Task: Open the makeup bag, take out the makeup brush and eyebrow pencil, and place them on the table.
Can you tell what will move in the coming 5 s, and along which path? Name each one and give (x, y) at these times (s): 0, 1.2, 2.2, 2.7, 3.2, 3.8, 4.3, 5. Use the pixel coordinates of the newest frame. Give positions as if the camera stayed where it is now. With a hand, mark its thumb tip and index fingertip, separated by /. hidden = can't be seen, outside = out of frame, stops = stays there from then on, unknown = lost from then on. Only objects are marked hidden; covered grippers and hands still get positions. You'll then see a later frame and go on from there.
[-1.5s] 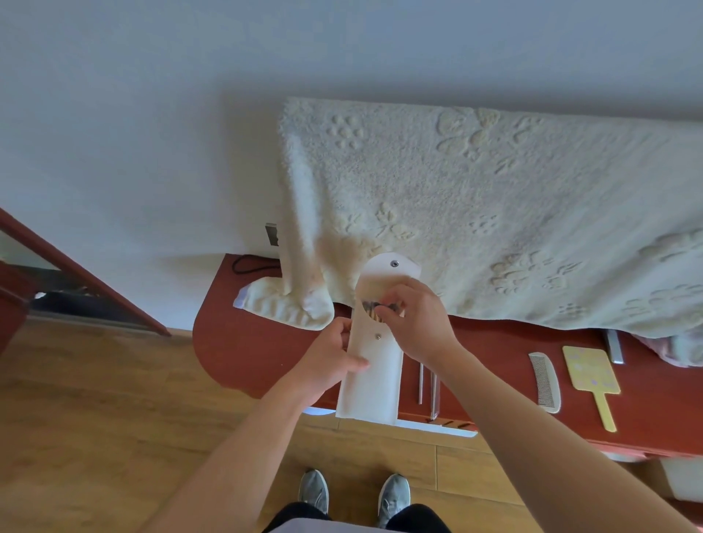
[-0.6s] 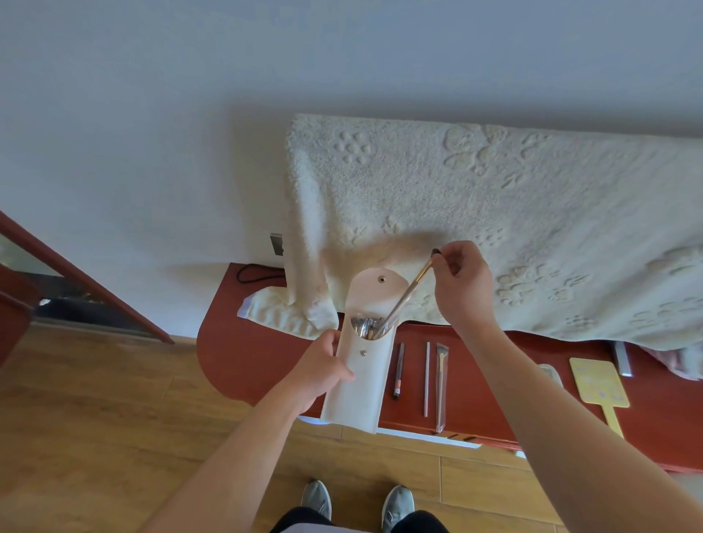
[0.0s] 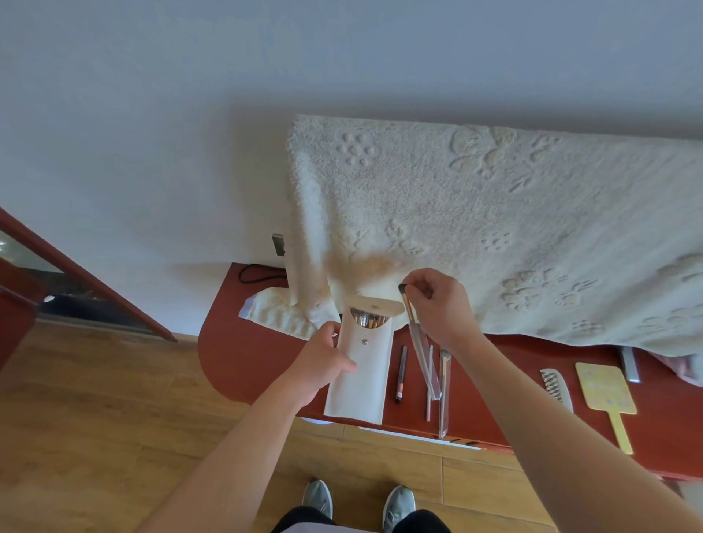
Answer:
white makeup pouch: (361, 362) (372, 350) (360, 349) (359, 349) (360, 351) (358, 354) (348, 346) (348, 346)
small-headed makeup brush in clear sleeve: (421, 343) (468, 385) (464, 397) (462, 394) (462, 395) (462, 392) stops
left hand: (353, 370)/(353, 338) (364, 333)/(363, 327) (340, 343)/(333, 352) (339, 344)/(327, 351) (339, 345)/(326, 349) (342, 346)/(326, 347) (338, 346)/(319, 329) (344, 356)/(335, 338)
right hand: (412, 287)/(404, 287) (466, 333)/(460, 332) (467, 352)/(466, 352) (466, 349)/(466, 351) (465, 350)/(468, 349) (465, 345)/(470, 341) (439, 354)/(444, 350) (398, 376)/(406, 376)

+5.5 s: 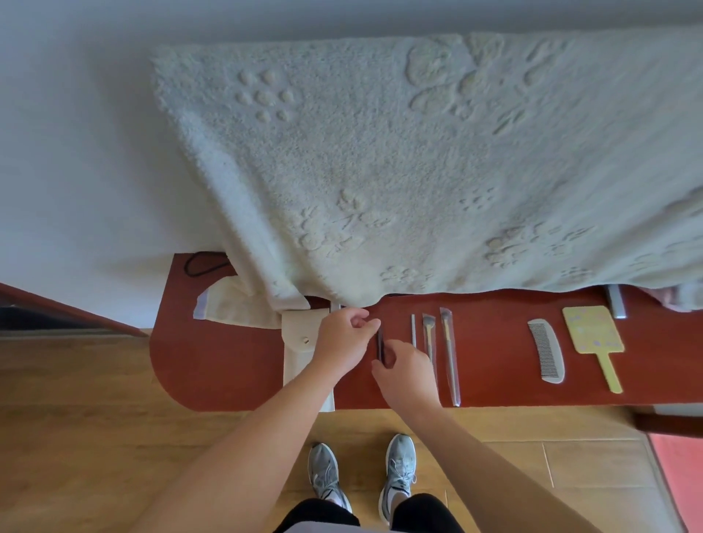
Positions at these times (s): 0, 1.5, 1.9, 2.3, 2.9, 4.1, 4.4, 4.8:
black eyebrow pencil: (380, 349) (393, 351) (385, 356) (381, 357) (383, 369) stops
slim silver eyebrow pencil: (414, 332) (414, 332) (414, 332) (414, 332) (414, 332) (423, 345) (423, 349) (420, 350)
dark pencil cap: (379, 333) (354, 336) (354, 357) (353, 361) hidden hidden hidden hidden
left hand: (376, 318)/(369, 312) (363, 335)/(356, 327) (363, 355)/(356, 350) (362, 358)/(353, 349) (365, 351)/(354, 337) (412, 312)/(406, 305) (409, 316)/(409, 311) (405, 316)/(405, 311)
right hand: (378, 360)/(384, 367) (389, 357)/(393, 363) (381, 361)/(385, 360) (378, 360)/(384, 356) (404, 350)/(410, 347) (413, 362)/(409, 356) (414, 366)/(409, 362) (416, 367)/(412, 368)

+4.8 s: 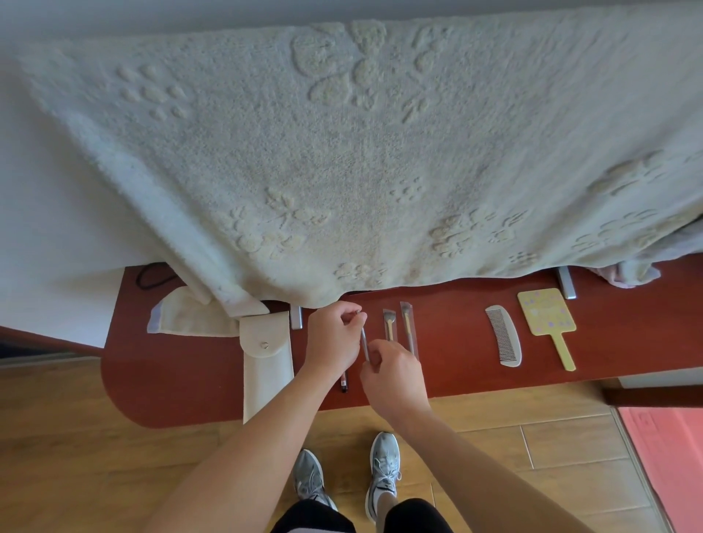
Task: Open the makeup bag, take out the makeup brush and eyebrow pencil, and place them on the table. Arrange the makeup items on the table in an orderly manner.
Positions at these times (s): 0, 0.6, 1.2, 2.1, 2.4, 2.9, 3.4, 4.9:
small silver pencil cap: (361, 318) (325, 303) (311, 331) (315, 337) (315, 338) (319, 343) (322, 347) (322, 347)
left hand: (360, 312)/(361, 308) (327, 301)/(326, 296) (313, 331)/(312, 324) (320, 337)/(317, 327) (322, 339)/(317, 327) (318, 334)/(313, 318) (314, 322)/(307, 297) outside/(647, 461)
right hand: (373, 362)/(368, 364) (369, 371)/(366, 380) (366, 353)/(367, 360) (366, 352)/(366, 352) (363, 350)/(365, 346) (366, 344)/(371, 333) (369, 339)/(386, 322) outside

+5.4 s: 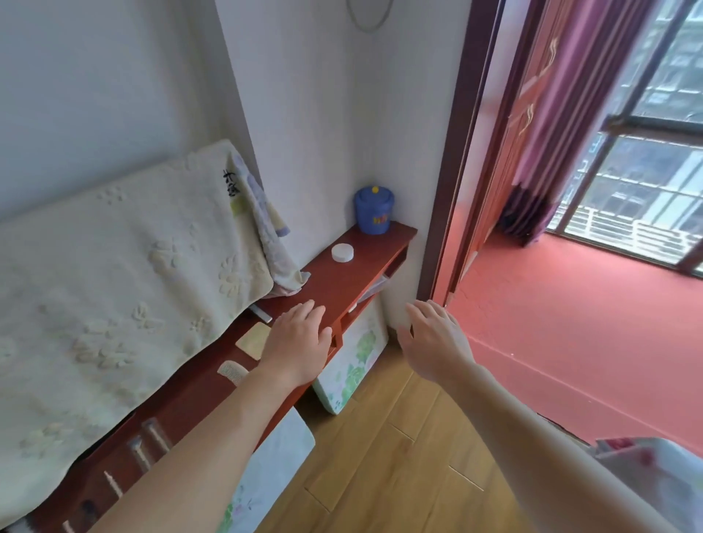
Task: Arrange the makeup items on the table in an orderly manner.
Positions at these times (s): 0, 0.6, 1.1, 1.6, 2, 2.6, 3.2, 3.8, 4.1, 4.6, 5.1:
left hand: (326, 323)/(321, 301) (364, 263)/(353, 252) (342, 226)/(333, 220) (342, 210)/(329, 209) (332, 226)/(318, 225) (348, 257)/(326, 254) (350, 260)/(333, 259) stops
right hand: (403, 322)/(406, 314) (430, 250)/(430, 251) (390, 215)/(390, 214) (376, 196)/(371, 192) (355, 212)/(348, 206) (353, 249)/(335, 241) (353, 253)/(337, 245) (348, 246)/(336, 243) (343, 241)/(337, 243) (333, 230)/(335, 243) (333, 233)/(334, 241)

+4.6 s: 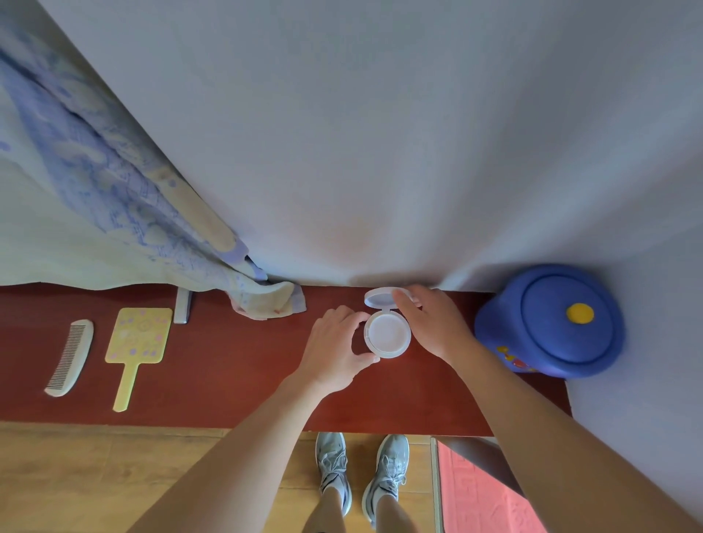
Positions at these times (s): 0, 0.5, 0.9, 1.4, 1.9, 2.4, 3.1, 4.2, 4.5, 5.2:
left hand: (378, 355)/(370, 317) (377, 353)/(369, 312) (370, 354)/(358, 304) (345, 334)/(331, 289) (324, 371)/(304, 314) (266, 443)/(248, 376) outside outside outside outside
right hand: (397, 290)/(395, 300) (398, 292)/(399, 295) (403, 303)/(417, 290) (407, 336)/(432, 296) (470, 384)/(487, 318) (471, 463)/(486, 370) outside/(240, 452) outside outside outside

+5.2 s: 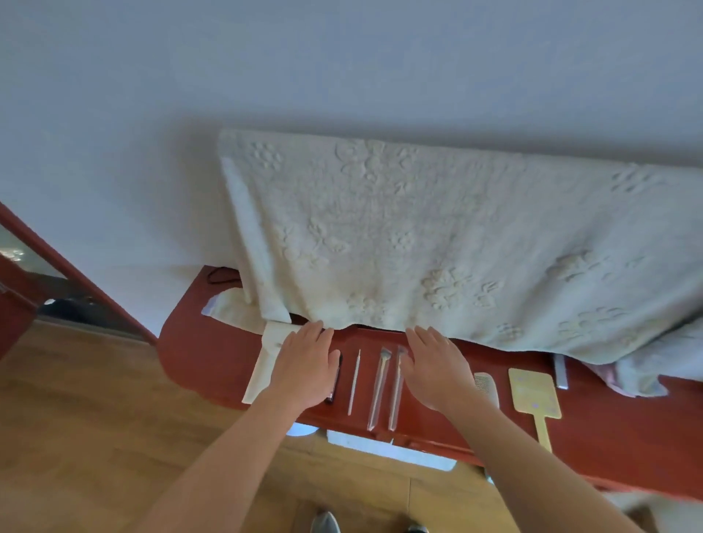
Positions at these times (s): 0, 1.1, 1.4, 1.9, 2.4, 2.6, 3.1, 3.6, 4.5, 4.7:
small-headed makeup brush in clear sleeve: (397, 389) (397, 388) (400, 388) (410, 391) (412, 391) stops
angled makeup brush in clear sleeve: (379, 389) (381, 383) (383, 382) (393, 383) (396, 380) (391, 365) stops
black eyebrow pencil: (334, 380) (334, 380) (334, 380) (334, 380) (334, 380) (334, 380) (336, 373) (339, 374) (362, 376) (362, 376)
slim silver eyebrow pencil: (354, 382) (354, 382) (354, 382) (354, 382) (354, 382) (354, 382) (354, 382) (358, 377) (378, 379) (378, 379)
left hand: (336, 345)/(331, 323) (384, 377)/(379, 371) (386, 377)/(381, 371) (396, 378)/(392, 369) (400, 376)/(394, 370) (386, 370)/(379, 358) (338, 367)/(334, 356) (342, 372)/(340, 365) (365, 373)/(361, 362) (366, 373)/(362, 363)
right hand: (403, 349)/(409, 326) (393, 382)/(395, 377) (398, 383)/(398, 382) (411, 386)/(409, 383) (410, 384)/(409, 381) (410, 380)/(409, 382) (360, 376)/(363, 381) (354, 382)/(354, 381) (377, 384)/(377, 386) (377, 383)/(378, 385)

